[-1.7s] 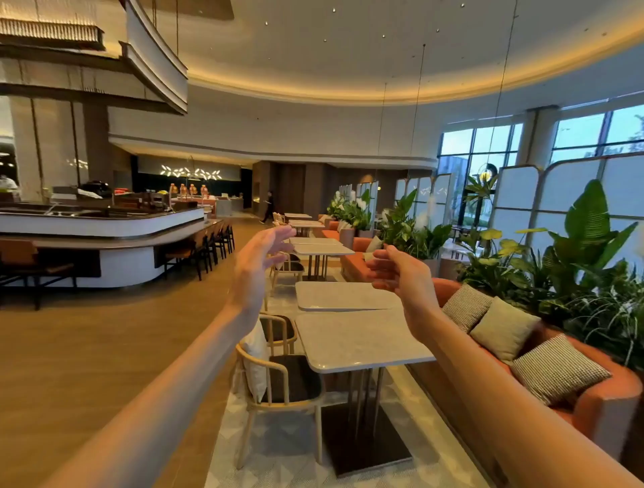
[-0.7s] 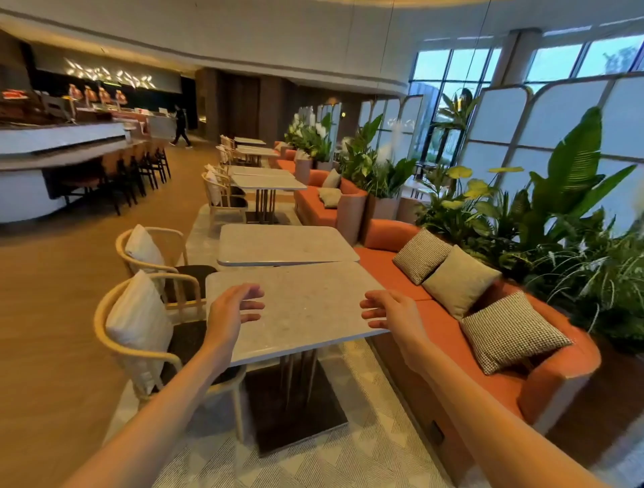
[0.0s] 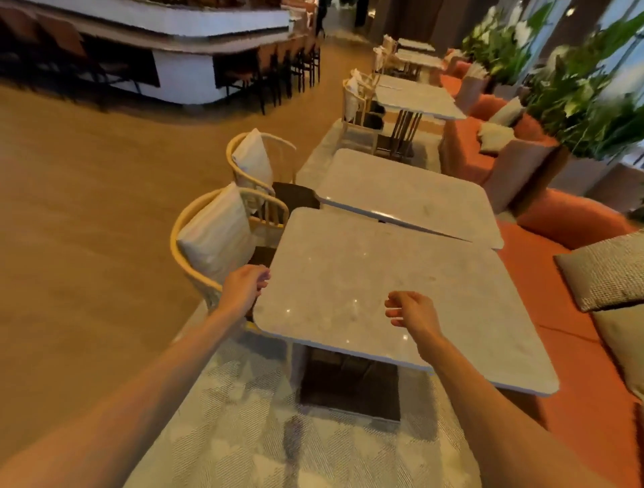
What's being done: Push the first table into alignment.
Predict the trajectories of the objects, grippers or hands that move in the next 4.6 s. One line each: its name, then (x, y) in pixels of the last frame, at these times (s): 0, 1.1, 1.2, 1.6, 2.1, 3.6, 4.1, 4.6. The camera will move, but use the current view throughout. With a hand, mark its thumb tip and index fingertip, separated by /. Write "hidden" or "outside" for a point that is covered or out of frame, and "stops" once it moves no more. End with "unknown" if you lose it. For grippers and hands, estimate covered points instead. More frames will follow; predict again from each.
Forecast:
grey marble-top table: (397, 292) (384, 288) (382, 287) (385, 287) (386, 281) (365, 296) stops
left hand: (262, 267)/(271, 272) (291, 314)/(286, 295) (291, 314)/(286, 295) (289, 309)/(285, 292) (286, 291)/(284, 278) (497, 285)/(497, 289) (474, 304)/(480, 305) (486, 333)/(490, 332)
right hand: (396, 296)/(387, 300) (321, 319)/(329, 310) (321, 319)/(329, 310) (319, 315)/(327, 306) (313, 302)/(322, 294) (537, 286)/(529, 287) (513, 283)/(516, 289) (506, 283)/(507, 287)

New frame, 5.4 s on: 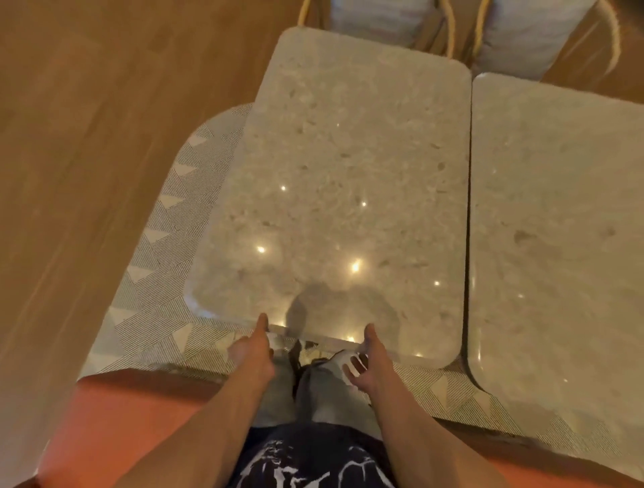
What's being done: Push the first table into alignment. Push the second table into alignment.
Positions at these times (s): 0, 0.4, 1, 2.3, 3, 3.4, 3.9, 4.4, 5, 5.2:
grey marble-top table: (344, 191) (343, 181) (341, 182) (330, 182) (330, 182) hidden hidden hidden hidden hidden
left hand: (269, 316)/(263, 333) (274, 314)/(281, 312) (283, 333)/(287, 329) (549, 147)/(566, 156) outside outside outside outside outside outside
right hand: (364, 324)/(357, 341) (377, 334)/(366, 332) (381, 349)/(370, 344) outside outside outside outside outside unknown

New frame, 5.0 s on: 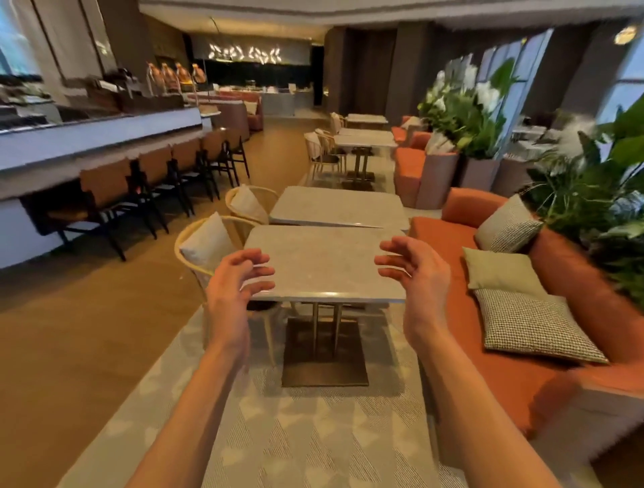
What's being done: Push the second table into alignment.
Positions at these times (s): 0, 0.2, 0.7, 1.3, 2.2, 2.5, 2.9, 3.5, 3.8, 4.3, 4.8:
grey marble-top table: (330, 262) (330, 262) (330, 262) (330, 262) (311, 258) (314, 257) (315, 259) (318, 256) stops
left hand: (245, 259)/(260, 251) (219, 226)/(233, 221) (176, 208)/(184, 201) (215, 229)/(220, 229) (258, 279)/(257, 272) (258, 279)/(257, 273) (263, 281)/(258, 272) (261, 275)/(258, 268) (261, 271)/(259, 263) stops
right hand: (406, 238)/(386, 237) (358, 209)/(341, 208) (259, 193)/(251, 192) (255, 225)/(251, 227) (270, 278)/(283, 274) (269, 277)/(282, 273) (271, 277)/(283, 271) (271, 272)/(283, 266) (270, 268)/(283, 263) stops

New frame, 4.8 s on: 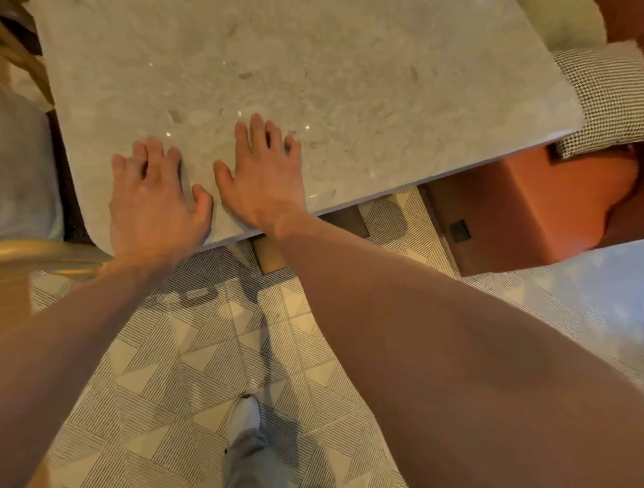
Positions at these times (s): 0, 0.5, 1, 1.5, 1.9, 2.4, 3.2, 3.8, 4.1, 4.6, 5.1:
grey marble-top table: (297, 60) (323, 72) (323, 72) (323, 72) (323, 72) (323, 72) (342, 72) (353, 72) (365, 68) (368, 55) (349, 49)
left hand: (196, 186)/(168, 166) (376, 12)/(376, 30) outside outside outside (517, 74)/(541, 68) (550, 50)/(523, 58) (542, 56)/(515, 68) (550, 49)/(523, 61) (563, 54)/(557, 54) outside
right hand: (222, 161)/(243, 121) outside/(429, 38) outside outside outside outside outside outside/(479, 9) outside/(487, 6) outside outside

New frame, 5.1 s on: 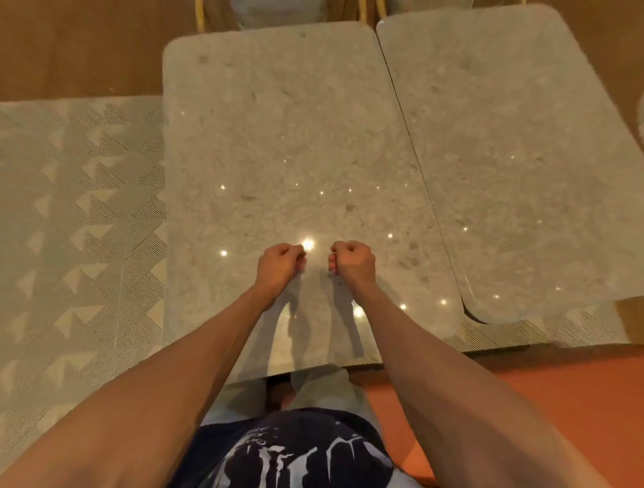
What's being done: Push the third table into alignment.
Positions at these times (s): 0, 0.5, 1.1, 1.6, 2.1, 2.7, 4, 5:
left hand: (301, 250)/(308, 261) (175, 200)/(183, 206) outside outside outside outside outside outside
right hand: (335, 248)/(330, 259) (217, 200)/(214, 206) outside outside outside outside outside outside

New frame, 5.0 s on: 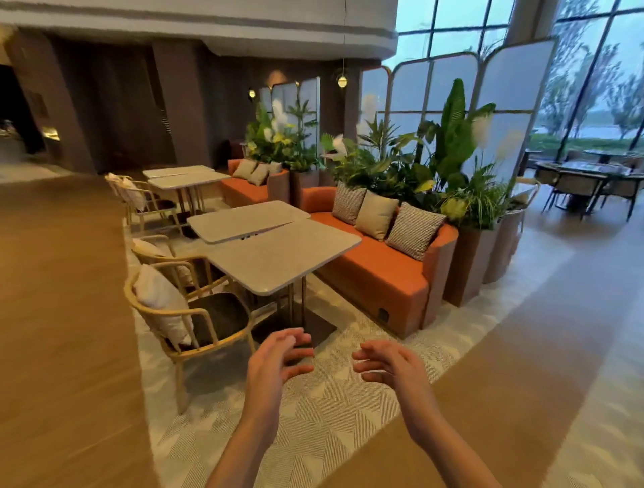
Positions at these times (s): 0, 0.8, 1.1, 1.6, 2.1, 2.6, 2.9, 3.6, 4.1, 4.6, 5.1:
grey marble-top table: (282, 253) (282, 253) (282, 253) (287, 249) (283, 254) (284, 250) (283, 249) (278, 247) (275, 247) (276, 243) (288, 222)
left hand: (287, 338)/(305, 334) (268, 258)/(272, 257) (268, 265)/(269, 267) (271, 275)/(260, 275) (272, 277)/(262, 278) (272, 276)/(263, 278) (271, 276)/(263, 278) (256, 273)/(250, 272) (250, 272)/(245, 270) (253, 269)/(247, 269) (281, 234)/(284, 234)
right hand: (374, 342)/(357, 350) (300, 243)/(297, 247) (295, 253)/(294, 256) (275, 270)/(275, 269) (277, 272)/(276, 269) (277, 272)/(276, 269) (276, 272)/(275, 269) (264, 268)/(264, 266) (258, 267)/(259, 265) (259, 267)/(258, 264) (297, 225)/(293, 227)

